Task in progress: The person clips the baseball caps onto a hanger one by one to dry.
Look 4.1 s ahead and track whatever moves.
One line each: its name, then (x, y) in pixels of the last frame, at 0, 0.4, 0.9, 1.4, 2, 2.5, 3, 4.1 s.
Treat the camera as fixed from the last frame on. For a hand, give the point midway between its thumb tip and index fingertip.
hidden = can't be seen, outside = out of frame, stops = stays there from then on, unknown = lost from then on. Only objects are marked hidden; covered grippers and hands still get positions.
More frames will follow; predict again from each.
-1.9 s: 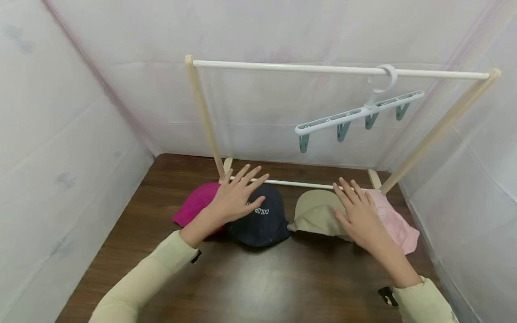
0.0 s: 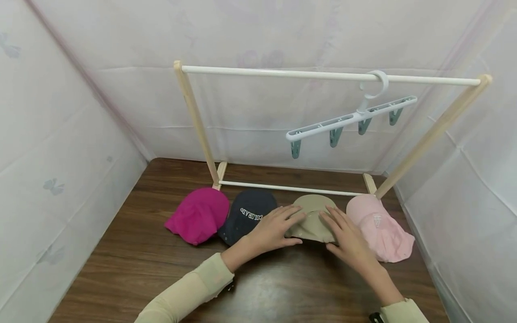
beige baseball cap: (313, 219) (313, 218) (314, 218) (313, 217) (317, 212) (322, 205) (329, 192) (330, 183)
left hand: (298, 229) (301, 231) (300, 230) (299, 224) (300, 209) (301, 192) (307, 176) (308, 158)
right hand: (318, 229) (317, 230) (317, 230) (319, 226) (321, 209) (323, 193) (330, 177) (329, 163)

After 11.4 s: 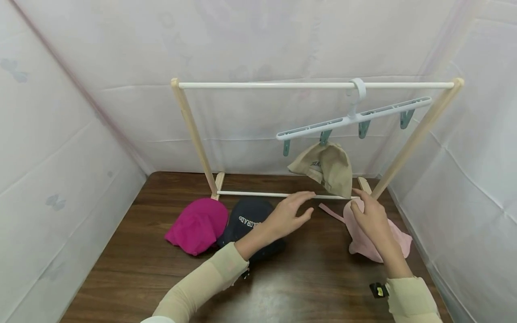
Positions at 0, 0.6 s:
left hand: (309, 202) (321, 225)
right hand: (348, 195) (360, 210)

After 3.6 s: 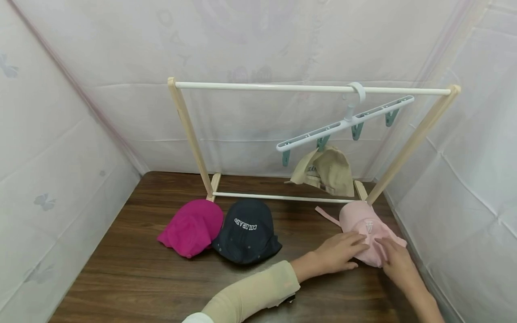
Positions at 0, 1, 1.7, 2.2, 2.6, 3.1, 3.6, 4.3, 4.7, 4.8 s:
light pink baseball cap: (368, 232) (368, 233) (370, 230) (369, 229) (368, 228) (369, 228) (366, 223) (373, 221) (384, 219) (388, 218)
left hand: (358, 257) (358, 255) (355, 251) (353, 254) (352, 250) (353, 243) (352, 238) (352, 225) (359, 214) (361, 212)
right hand: (376, 250) (373, 260) (368, 256) (369, 254) (374, 252) (376, 250) (384, 236) (387, 217) (393, 207) (394, 205)

